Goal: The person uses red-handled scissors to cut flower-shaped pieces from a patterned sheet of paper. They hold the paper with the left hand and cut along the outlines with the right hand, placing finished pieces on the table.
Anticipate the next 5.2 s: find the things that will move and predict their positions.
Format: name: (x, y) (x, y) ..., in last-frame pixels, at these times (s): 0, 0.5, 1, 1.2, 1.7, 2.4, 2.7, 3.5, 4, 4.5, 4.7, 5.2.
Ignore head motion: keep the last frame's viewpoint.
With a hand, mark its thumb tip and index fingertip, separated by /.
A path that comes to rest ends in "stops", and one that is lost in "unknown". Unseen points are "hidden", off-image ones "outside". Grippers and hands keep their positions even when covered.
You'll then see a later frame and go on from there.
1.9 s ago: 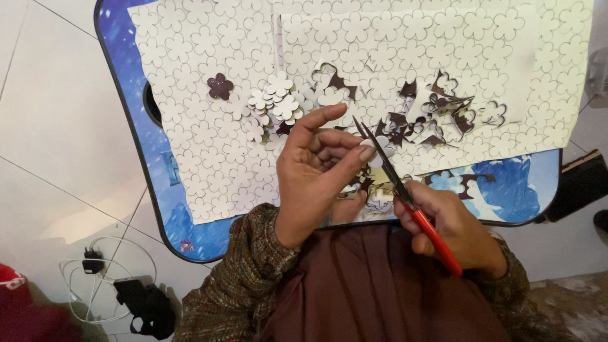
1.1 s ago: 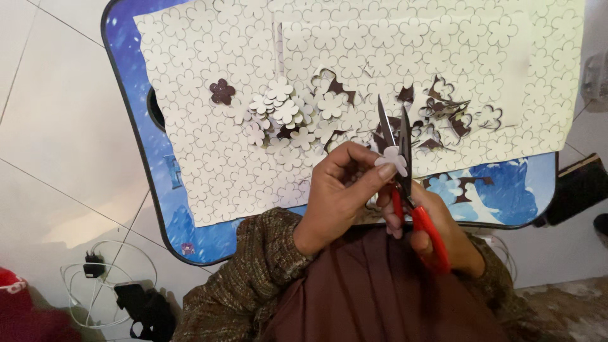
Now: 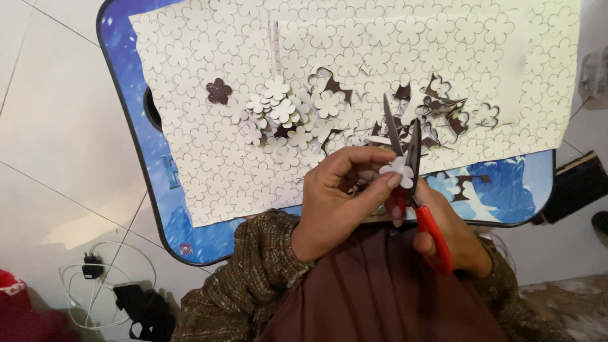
red-handled scissors: (410, 198) (408, 196) (406, 197) (405, 198) (430, 186) (432, 182) (411, 192) (402, 195) (402, 193) (403, 190) (404, 190) (404, 196)
white paper flower: (397, 173) (392, 172) (384, 171) (380, 170) (314, 134) (285, 111) stops
brown-backed paper piece with flower outline: hidden hidden hidden hidden (357, 144) (344, 131) (347, 128) (368, 146) (375, 144) (380, 146) (381, 146) (372, 146)
left hand: (391, 180)/(392, 158) (384, 177)/(380, 151) (372, 173)/(368, 144) (369, 170)/(364, 142) (300, 132)/(291, 108) (374, 149)/(374, 130) (331, 132)/(322, 104) (363, 156)/(356, 134) (371, 156)/(358, 143) (377, 155)/(363, 147) (379, 154)/(365, 145) (373, 154)/(357, 132)
right hand: (430, 240)/(383, 177) (431, 236)/(384, 186) (427, 234)/(390, 203) (424, 233)/(393, 209) (439, 222)/(413, 201) (431, 214)/(412, 191) (413, 231)/(396, 203) (413, 235)/(380, 193) (410, 233)/(378, 189) (415, 231)/(379, 180) (415, 230)/(381, 190) (415, 236)/(388, 203)

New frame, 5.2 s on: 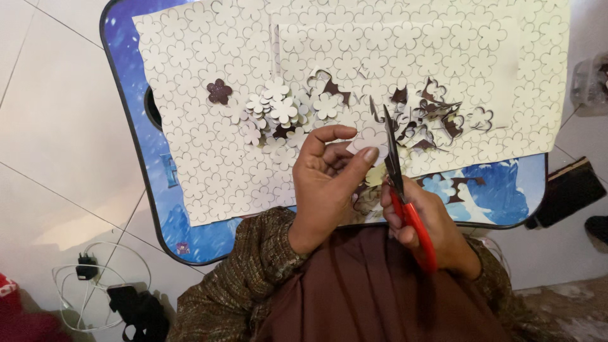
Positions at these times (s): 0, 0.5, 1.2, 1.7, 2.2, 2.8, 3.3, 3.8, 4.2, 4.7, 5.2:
brown-backed paper piece with flower outline: (369, 145) (377, 152) (370, 155) (360, 159) (376, 161) (383, 160) (379, 158) (387, 167) (382, 167) (370, 164) (362, 153)
left hand: (369, 153)/(354, 132) (376, 163)/(361, 136) (365, 164)/(348, 126) (359, 163)/(341, 121) (373, 168)/(362, 137) (379, 170)/(368, 170) (378, 162)/(366, 146) (381, 173)/(376, 148) (375, 170)/(367, 143) (361, 162)/(353, 135) (356, 154)/(337, 121)
right hand: (410, 233)/(384, 203) (416, 233)/(377, 184) (412, 238)/(394, 210) (410, 243)/(403, 217) (419, 235)/(376, 198) (410, 234)/(374, 196) (405, 234)/(376, 196) (423, 234)/(377, 183) (422, 233)/(381, 200) (416, 229)/(384, 208) (406, 231)/(385, 209)

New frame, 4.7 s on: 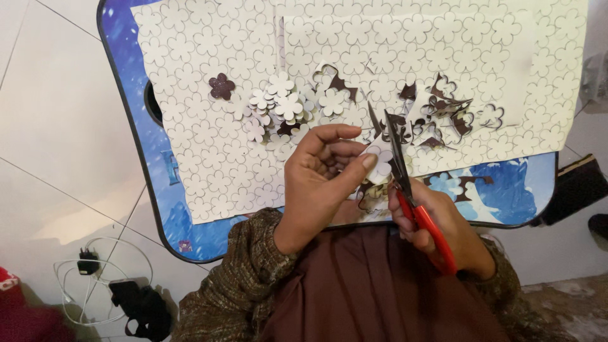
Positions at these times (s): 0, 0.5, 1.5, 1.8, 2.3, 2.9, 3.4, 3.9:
brown-backed paper piece with flower outline: (377, 161) (369, 150) (373, 151) (369, 151) (364, 155) (381, 153) (390, 155) (387, 159)
left hand: (367, 159)/(358, 131) (362, 151)/(343, 116) (373, 163)/(355, 122) (368, 159)/(347, 119) (359, 153)/(338, 116) (377, 167)/(370, 138) (386, 168)/(379, 164) (382, 166)/(379, 145)
right hand: (424, 229)/(389, 206) (412, 231)/(390, 207) (420, 234)/(392, 207) (417, 237)/(396, 211) (415, 244)/(402, 220) (425, 234)/(378, 196) (417, 235)/(379, 190) (423, 233)/(378, 182)

